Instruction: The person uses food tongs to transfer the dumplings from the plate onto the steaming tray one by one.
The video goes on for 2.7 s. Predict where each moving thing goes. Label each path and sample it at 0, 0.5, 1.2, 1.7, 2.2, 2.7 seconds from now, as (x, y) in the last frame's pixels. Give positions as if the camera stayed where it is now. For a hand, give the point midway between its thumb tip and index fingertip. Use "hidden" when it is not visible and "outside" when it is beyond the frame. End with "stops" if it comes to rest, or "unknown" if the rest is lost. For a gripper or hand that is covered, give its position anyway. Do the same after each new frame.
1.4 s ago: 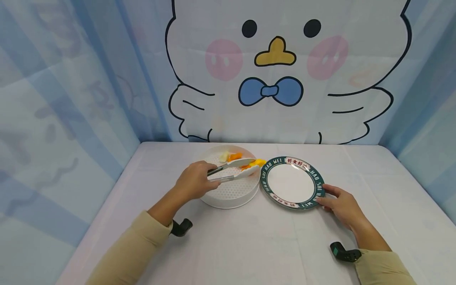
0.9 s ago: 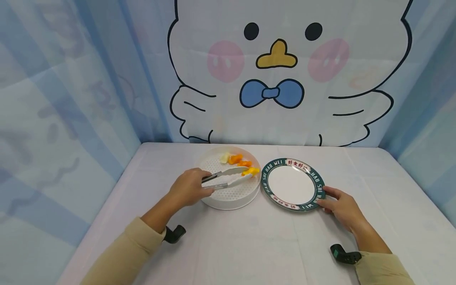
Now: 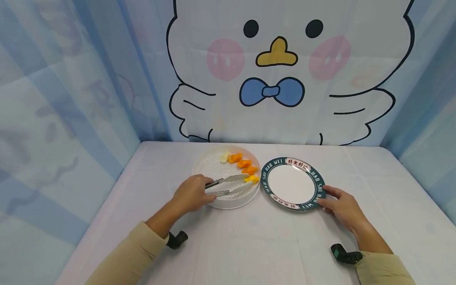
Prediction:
metal food tongs: (226, 186) (225, 180) (234, 178) (256, 189) (268, 198) (268, 202)
left hand: (217, 189) (214, 185) (228, 185) (248, 198) (260, 207) (260, 210)

